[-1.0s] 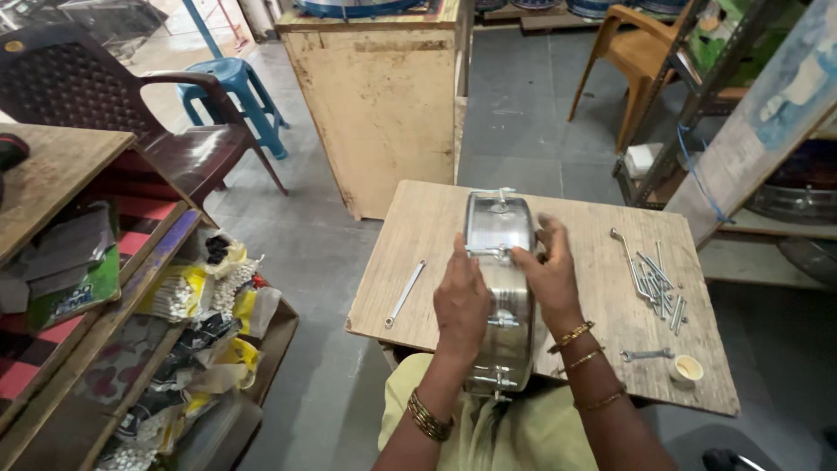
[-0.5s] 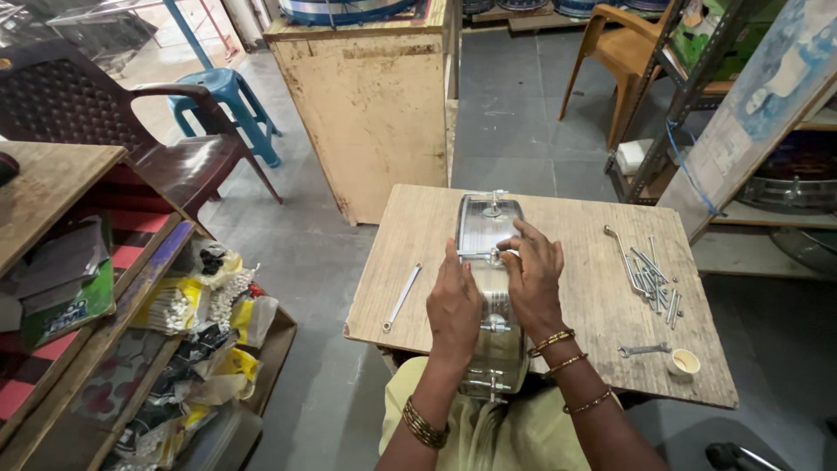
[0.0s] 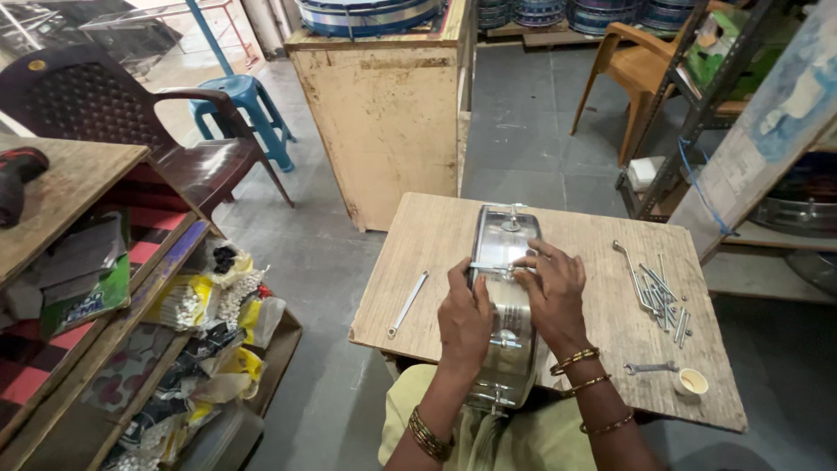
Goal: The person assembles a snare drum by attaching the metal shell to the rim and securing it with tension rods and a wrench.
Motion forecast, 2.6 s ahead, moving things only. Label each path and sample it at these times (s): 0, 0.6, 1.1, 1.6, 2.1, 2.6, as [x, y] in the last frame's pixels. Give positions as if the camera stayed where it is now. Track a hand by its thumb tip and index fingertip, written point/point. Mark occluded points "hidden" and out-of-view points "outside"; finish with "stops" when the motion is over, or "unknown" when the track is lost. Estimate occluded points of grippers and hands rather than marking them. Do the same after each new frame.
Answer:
right hand: [516, 274]/[517, 266] [523, 272]/[526, 263] [531, 265]/[530, 265] [523, 271]/[525, 262] [516, 268]/[518, 261] [514, 275]/[519, 260]

